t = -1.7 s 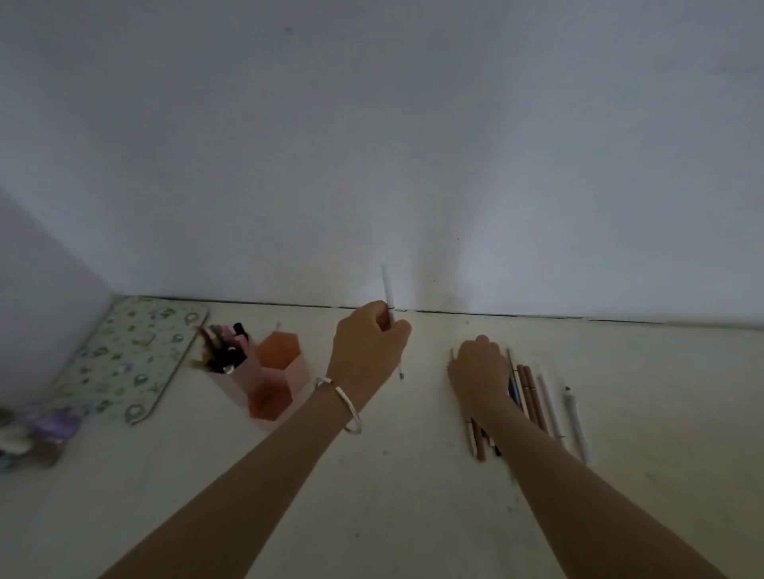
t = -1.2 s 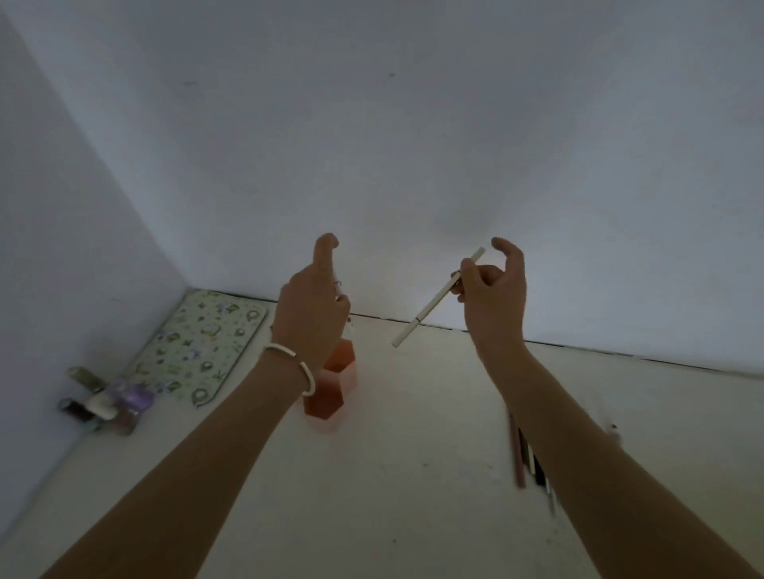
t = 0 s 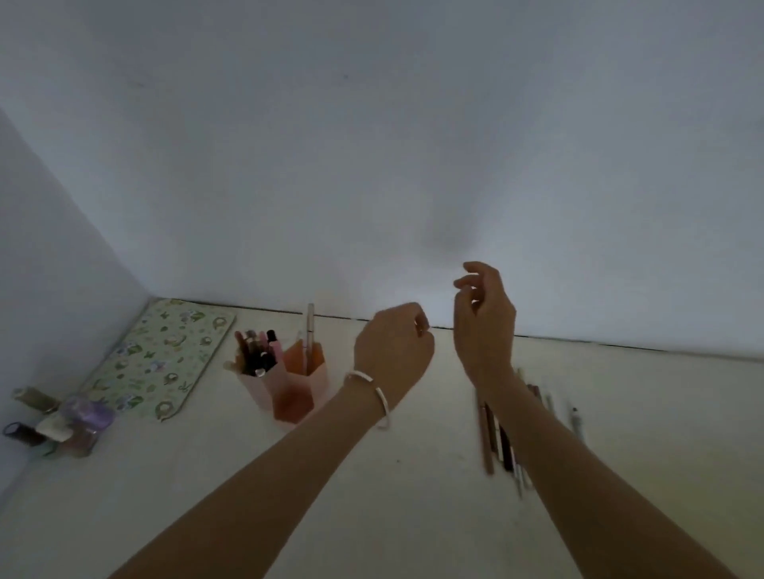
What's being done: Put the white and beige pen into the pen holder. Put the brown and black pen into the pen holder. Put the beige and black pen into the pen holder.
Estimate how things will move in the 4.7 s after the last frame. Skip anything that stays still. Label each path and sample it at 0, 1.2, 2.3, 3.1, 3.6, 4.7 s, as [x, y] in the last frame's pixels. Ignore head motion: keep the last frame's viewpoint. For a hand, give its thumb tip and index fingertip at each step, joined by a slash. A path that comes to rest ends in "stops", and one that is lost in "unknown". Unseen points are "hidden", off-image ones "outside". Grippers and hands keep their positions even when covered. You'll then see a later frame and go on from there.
reddish-brown pen: [485, 435] [426, 340] hidden [316, 354] [316, 354] hidden
short dark pen: [492, 432] hidden [322, 334] [322, 355] stops
long tan-beige pen: [498, 437] [498, 437] [498, 437] [498, 437] [515, 386] [286, 284]
thick black pen: [506, 448] [506, 448] [506, 448] [506, 448] [506, 448] [413, 304]
left hand: [419, 328]/[425, 330] [425, 313]/[416, 291] [281, 301]/[283, 274] [505, 411]/[495, 410] [492, 416]/[488, 411] [310, 288]/[297, 264]
right hand: [467, 293]/[463, 267] [488, 393]/[485, 381] [318, 339]/[322, 309] [600, 390]/[593, 359] [574, 397]/[567, 373] [426, 296]/[448, 254]

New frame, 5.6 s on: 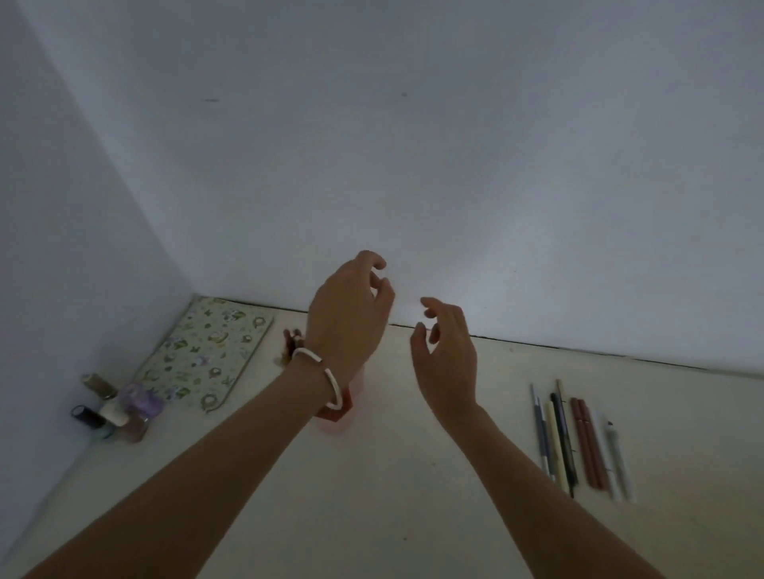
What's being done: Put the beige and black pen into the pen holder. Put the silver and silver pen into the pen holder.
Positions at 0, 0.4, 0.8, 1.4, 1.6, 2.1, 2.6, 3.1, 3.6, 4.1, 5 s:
thick black pen: [388, 343] [358, 356] stops
silver-grey pen: [540, 430] [540, 430] [540, 430] [513, 344] [514, 354] [357, 277] [331, 357] stops
thin silver pen: [548, 444] [548, 444] [548, 444] [548, 444] [539, 418] [463, 332] [383, 318] hidden hidden hidden hidden
cream-beige pen: [557, 446] [557, 446] [557, 446] [557, 446] [557, 446] [557, 446] [557, 446] [557, 446] [557, 446] [523, 392] [423, 304]
long thin black pen: [563, 445] [563, 445] [563, 445] [563, 445] [563, 445] [563, 445] [563, 445] [563, 445] [563, 445] [563, 445] [527, 359]
left hand: [384, 274]/[382, 262] [533, 413]/[524, 413] [545, 432]/[524, 429] [513, 361]/[510, 363] [510, 362]/[518, 364] [363, 293]/[361, 223] [345, 294]/[327, 291] [429, 286]/[431, 276] [575, 449]/[540, 439] [525, 412]/[512, 398] [431, 291]/[415, 240]
right hand: [419, 326]/[420, 301] [609, 363]/[601, 336] [649, 411]/[635, 391] [563, 423]/[553, 417] [548, 425]/[541, 424] [466, 315]/[480, 268] [390, 311]/[409, 274] [467, 313]/[463, 284] [659, 401]/[654, 372] [587, 407]/[579, 404] [523, 342]/[533, 298]

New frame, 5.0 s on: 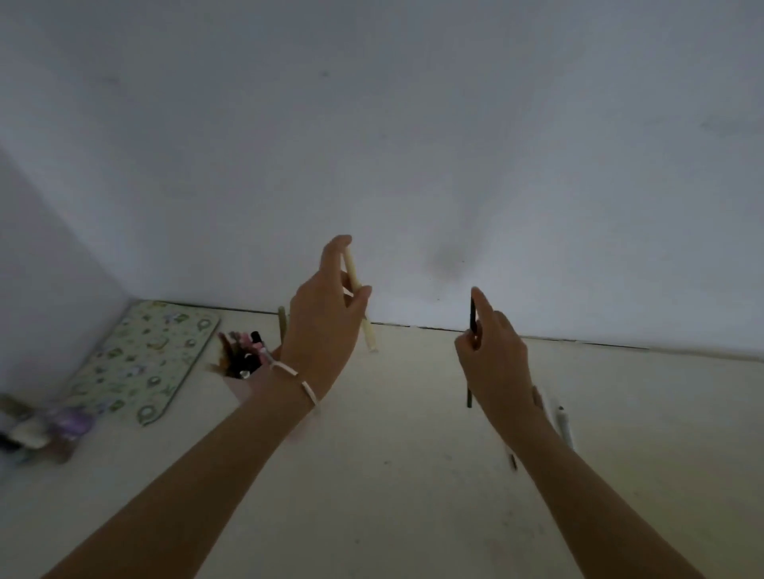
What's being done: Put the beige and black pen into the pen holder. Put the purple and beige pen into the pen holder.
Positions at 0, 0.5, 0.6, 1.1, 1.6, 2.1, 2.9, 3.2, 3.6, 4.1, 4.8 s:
cream-beige pen: [359, 298] [279, 336] hidden hidden hidden hidden hidden hidden hidden hidden hidden
long thin black pen: [472, 349] [322, 297] [304, 307] [305, 334] stops
thin purple pen: hidden [496, 423] [496, 423] [496, 423] [496, 423] [479, 381] [302, 267] [276, 327] hidden hidden hidden
slim beige banded pen: [521, 411] [521, 411] [521, 411] [521, 411] [521, 411] [521, 411] [389, 295] [338, 297] [305, 321] hidden hidden
left hand: [368, 285]/[348, 231] [279, 308]/[269, 324] [267, 295]/[263, 316] [280, 256]/[286, 237] [510, 394]/[494, 399] [483, 382]/[471, 383] [304, 268]/[293, 214] [275, 310]/[271, 280] [243, 259]/[238, 237] [470, 335]/[473, 330] [533, 429]/[502, 416]
right hand: [468, 332]/[477, 287] [338, 289]/[358, 245] [319, 299]/[335, 261] [365, 306]/[355, 271] [602, 357]/[587, 331] [542, 365]/[535, 360] [441, 238]/[441, 230] [393, 257]/[393, 253] [334, 284]/[335, 280] [539, 309]/[529, 287] [644, 394]/[623, 378]

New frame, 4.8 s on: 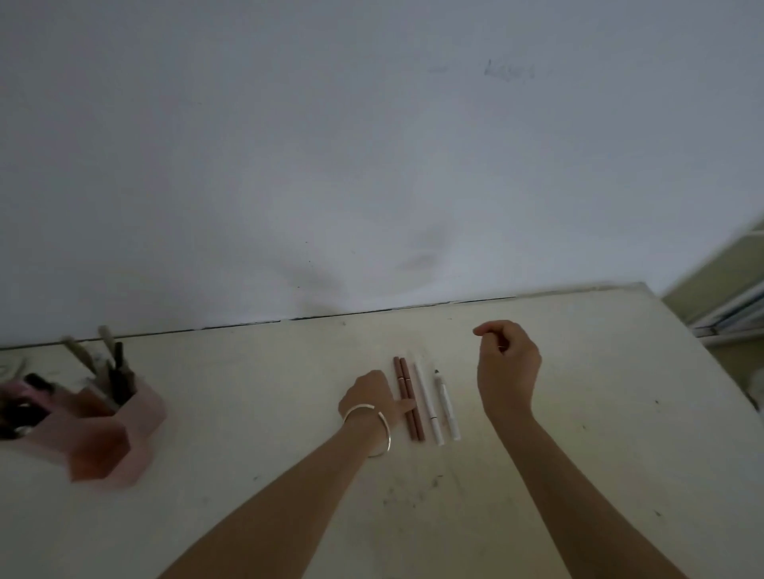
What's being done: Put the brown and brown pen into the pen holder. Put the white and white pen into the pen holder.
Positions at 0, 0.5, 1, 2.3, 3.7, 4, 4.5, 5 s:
brown pen with silver band: [406, 399] [345, 366] [7, 243] hidden hidden hidden hidden hidden
brown pen with silver band: [413, 399] [394, 402] [286, 267] hidden hidden hidden hidden hidden
long white pen: [427, 400] [427, 400] [427, 400] [427, 400] outside hidden hidden hidden
white pen with clear cap: [446, 404] [446, 404] [446, 404] [446, 404] [15, 294] [57, 307] [71, 362] hidden
pink hexagonal pen holder: [91, 435] [91, 435] [91, 435] [91, 435] [91, 435] [91, 435] [91, 435] [98, 406]
left hand: [411, 400]/[384, 394] [351, 367]/[338, 363] [49, 230]/outside [394, 358]/[382, 356] [14, 334]/outside [48, 339]/[50, 342] outside [74, 385]/[34, 353]
right hand: [494, 345]/[474, 334] [389, 375]/[397, 369] [313, 256]/[323, 208] [429, 280]/[415, 252] [54, 279]/[53, 216] [95, 296]/[98, 242] [48, 381]/[69, 374] [70, 442]/[116, 410]

